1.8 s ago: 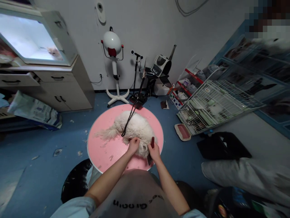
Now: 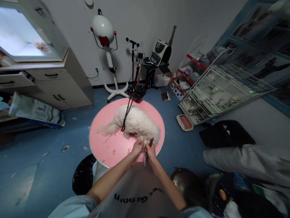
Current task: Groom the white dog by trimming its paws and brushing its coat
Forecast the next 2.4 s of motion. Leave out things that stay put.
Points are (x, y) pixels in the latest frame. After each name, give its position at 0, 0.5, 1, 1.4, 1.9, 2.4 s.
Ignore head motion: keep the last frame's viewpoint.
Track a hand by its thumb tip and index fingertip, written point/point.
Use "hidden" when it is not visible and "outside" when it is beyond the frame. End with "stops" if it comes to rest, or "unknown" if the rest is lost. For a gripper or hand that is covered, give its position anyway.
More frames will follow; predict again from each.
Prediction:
red-handled slicker brush: (149, 148) (150, 147) (152, 145) (154, 144) (158, 145) (158, 144)

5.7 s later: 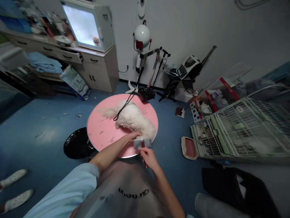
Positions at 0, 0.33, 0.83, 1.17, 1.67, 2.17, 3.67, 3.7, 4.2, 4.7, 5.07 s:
red-handled slicker brush: (143, 147) (139, 145) (139, 159) (139, 170) (156, 147) (156, 146) (154, 145) (156, 147) (170, 153) (154, 141) (160, 145)
right hand: (140, 157)/(138, 158) (134, 154)/(134, 154) unknown

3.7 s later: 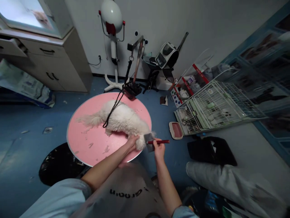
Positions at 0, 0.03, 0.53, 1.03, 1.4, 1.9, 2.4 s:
red-handled slicker brush: (155, 142) (157, 143) (172, 145) (154, 138) (160, 140) (173, 141) (166, 139)
right hand: (156, 141)/(156, 141) (157, 141)/(158, 141) (163, 141)/(164, 142) (158, 137)/(158, 137) (162, 137)/(164, 136) (167, 138)/(168, 138) (166, 137)/(166, 137)

